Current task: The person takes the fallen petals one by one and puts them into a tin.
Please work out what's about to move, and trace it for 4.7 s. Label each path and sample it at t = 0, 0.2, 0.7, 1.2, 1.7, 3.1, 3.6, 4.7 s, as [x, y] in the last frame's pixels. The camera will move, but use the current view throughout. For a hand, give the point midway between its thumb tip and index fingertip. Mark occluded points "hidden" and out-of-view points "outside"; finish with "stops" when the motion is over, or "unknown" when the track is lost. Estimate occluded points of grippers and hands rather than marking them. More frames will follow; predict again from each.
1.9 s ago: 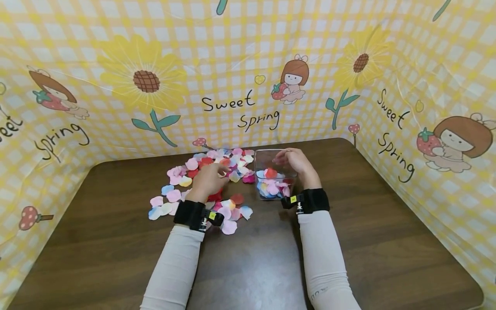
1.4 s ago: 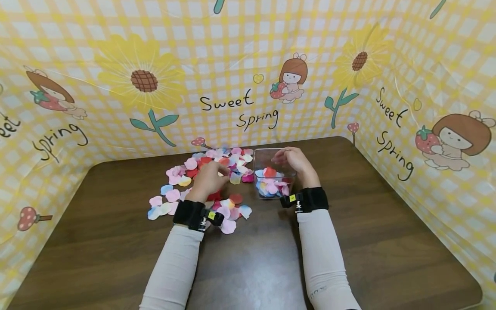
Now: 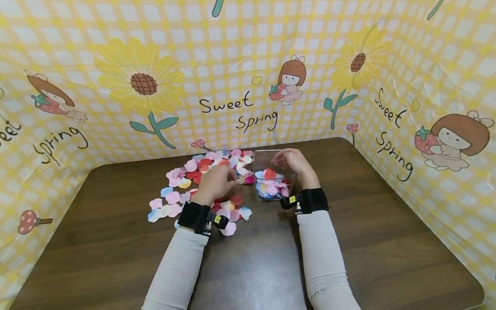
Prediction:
white, yellow and blue petal: hidden hidden hidden [211, 180] [214, 182] [231, 159] [262, 175] [262, 175]
red petal: hidden hidden hidden [215, 195] [215, 195] [215, 195] [215, 195] [219, 177]
left hand: [231, 182] [236, 170] [239, 161] [202, 167] [205, 183] [218, 161] [230, 158] [208, 175]

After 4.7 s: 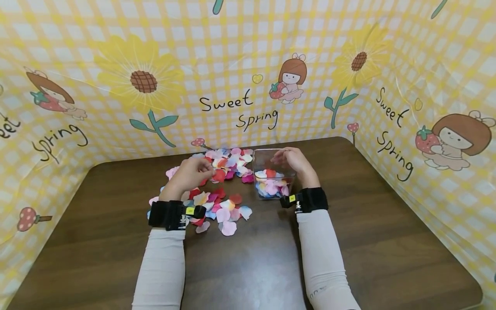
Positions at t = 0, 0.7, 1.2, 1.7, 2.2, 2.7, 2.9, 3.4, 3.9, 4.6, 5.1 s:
red petal: [219, 176] [268, 169] [270, 174] [270, 174] [270, 174] [270, 174] [270, 174] hidden hidden hidden hidden
red petal: hidden hidden [220, 193] [223, 194] [222, 190] [221, 171] [238, 163] [267, 185] stops
left hand: [208, 173] [247, 160] [214, 171] [213, 192] [213, 189] [215, 169] [230, 162] [227, 155] [194, 175] [199, 184] [197, 176]

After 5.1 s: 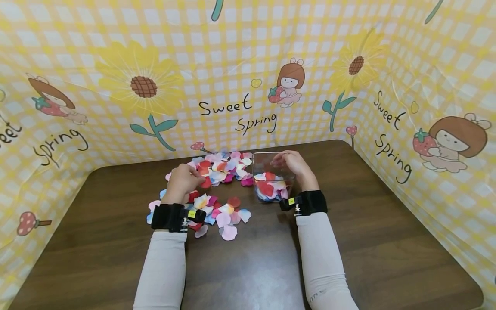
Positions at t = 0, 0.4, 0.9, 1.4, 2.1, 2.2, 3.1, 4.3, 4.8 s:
red petal: [205, 182] [222, 163] [264, 186] stops
blue and pink petal: [244, 215] [244, 215] [244, 215] [244, 215] [244, 215] [244, 215] [234, 202] hidden hidden
orange-red petal: [233, 202] [233, 202] [233, 202] [233, 202] [233, 202] [233, 202] hidden hidden [219, 189]
left hand: [196, 179] [211, 159] [229, 154] [183, 181] [192, 185] [199, 184] [227, 201] [232, 161] [213, 187]

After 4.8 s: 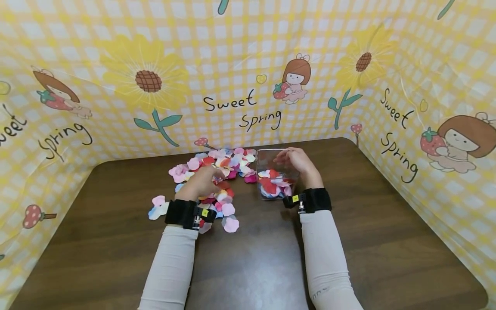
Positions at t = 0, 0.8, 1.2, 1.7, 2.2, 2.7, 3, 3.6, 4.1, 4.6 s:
orange-red petal: [222, 186] [227, 163] [267, 172] hidden hidden hidden hidden hidden hidden hidden
yellow and white petal: hidden [221, 191] [221, 191] [221, 191] [221, 190] [221, 184] [224, 169] [262, 162] [273, 187] [273, 187]
left hand: [216, 184] [222, 164] [256, 167] [226, 161] [216, 190] [214, 184] [218, 170] [251, 164] [235, 168] [224, 189]

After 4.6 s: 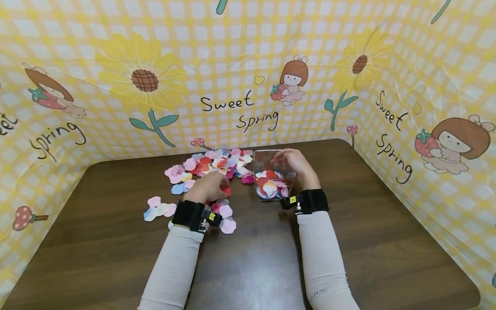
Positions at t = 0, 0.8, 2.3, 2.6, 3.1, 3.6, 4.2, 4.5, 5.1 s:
red petal: [226, 191] [241, 161] [265, 186] [265, 186] [265, 186] [265, 186] hidden hidden hidden
red petal: hidden hidden [208, 186] [214, 187] [214, 185] [217, 176] [264, 188] stops
left hand: [221, 190] [240, 165] [199, 184] [201, 182] [210, 187] [214, 177] [257, 167] [235, 158] [196, 177]

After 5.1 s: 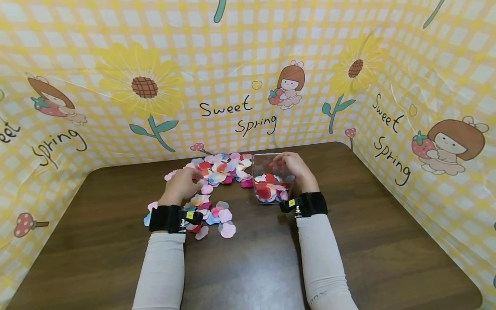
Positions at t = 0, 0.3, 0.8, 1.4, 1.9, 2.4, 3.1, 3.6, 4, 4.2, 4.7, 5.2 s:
dark red petal: [195, 179] [198, 181] [199, 169] [263, 174] hidden hidden hidden hidden hidden hidden hidden hidden
light pink petal: [207, 189] [207, 189] [207, 189] [207, 189] [207, 189] [210, 187] [218, 192] [219, 181] [243, 163] [262, 178] stops
left hand: [196, 181] [195, 185] [199, 170] [252, 170] [204, 172] [200, 190] [210, 191] [210, 180] [232, 164] [246, 161] [210, 168] [184, 189]

